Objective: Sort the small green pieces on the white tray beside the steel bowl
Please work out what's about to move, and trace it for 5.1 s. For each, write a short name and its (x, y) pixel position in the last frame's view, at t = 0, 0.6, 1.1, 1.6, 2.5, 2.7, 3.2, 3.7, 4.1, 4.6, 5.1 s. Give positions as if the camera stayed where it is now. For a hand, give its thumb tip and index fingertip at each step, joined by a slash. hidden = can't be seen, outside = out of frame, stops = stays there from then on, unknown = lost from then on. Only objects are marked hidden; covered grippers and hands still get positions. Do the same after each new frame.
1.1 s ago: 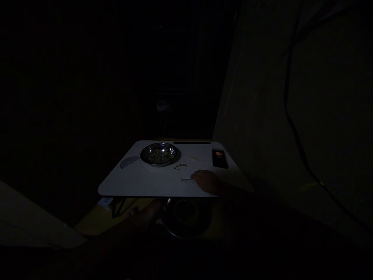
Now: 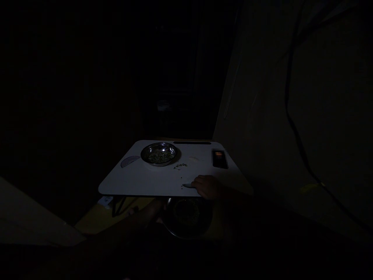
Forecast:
small knife: (190, 186) (188, 189) (182, 195) (190, 180) (185, 181) (184, 184) (181, 193) (183, 199) (187, 178) (186, 168) (187, 168)
right hand: (197, 190)/(191, 187) (196, 193)/(191, 191) (190, 200)/(186, 197) (196, 184)/(192, 183) (192, 187)/(186, 184) (191, 190)/(186, 186) (190, 201)/(184, 197) (189, 205)/(187, 202) (193, 181)/(190, 181) (193, 168)/(190, 168) (191, 169)/(188, 169)

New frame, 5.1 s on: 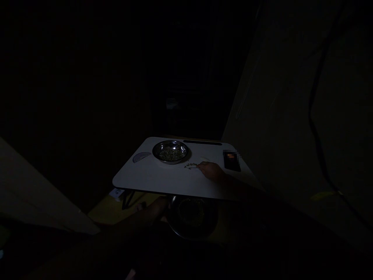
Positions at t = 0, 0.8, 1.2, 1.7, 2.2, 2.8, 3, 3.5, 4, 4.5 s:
small knife: (196, 167) (196, 170) (196, 168) (196, 171) (193, 174) (194, 182) (191, 186) (186, 197) (192, 184) (188, 175)
right hand: (200, 169)/(197, 168) (204, 172)/(198, 171) (202, 170)/(197, 169) (203, 173)/(198, 172) (200, 177)/(194, 175) (201, 188)/(194, 184) (198, 192)/(192, 188) (193, 204)/(190, 201) (197, 190)/(195, 188) (194, 179)/(193, 179)

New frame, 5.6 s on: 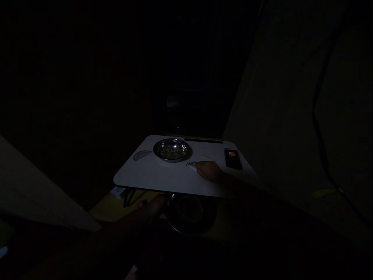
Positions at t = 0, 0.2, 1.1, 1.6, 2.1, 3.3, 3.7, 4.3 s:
small knife: (194, 166) (194, 166) (187, 174) (181, 183) (184, 193) (196, 166) (194, 164) (192, 163)
right hand: (198, 169)/(197, 168) (197, 169)/(196, 168) (191, 176)/(189, 176) (189, 187)/(185, 185) (192, 199)/(187, 196) (201, 167)/(196, 164) (199, 166)/(195, 164) (197, 165)/(195, 164)

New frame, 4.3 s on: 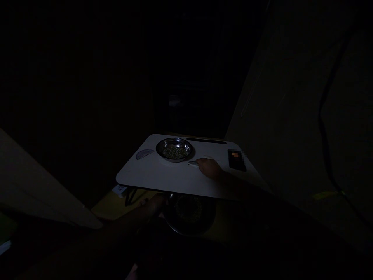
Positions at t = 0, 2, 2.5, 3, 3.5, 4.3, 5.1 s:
small knife: (194, 163) (187, 188) (188, 194) (197, 175) (199, 167) (197, 164) (197, 163)
right hand: (199, 165)/(197, 164) (196, 193)/(190, 191) (196, 199)/(192, 197) (204, 180)/(201, 178) (206, 171)/(204, 170) (203, 167)/(201, 166) (202, 167)/(201, 166)

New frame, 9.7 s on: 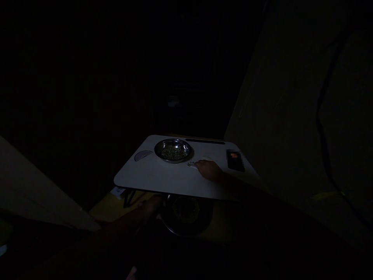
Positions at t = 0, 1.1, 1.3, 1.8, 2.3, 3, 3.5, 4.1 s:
small knife: (194, 164) (195, 169) (194, 169) (192, 165) (188, 173) (183, 182) (178, 186) (184, 187)
right hand: (199, 168)/(195, 166) (202, 173)/(198, 172) (201, 172)/(197, 171) (197, 170)/(194, 168) (194, 177)/(190, 177) (190, 188)/(186, 186) (187, 185)/(179, 186) (194, 184)/(186, 186)

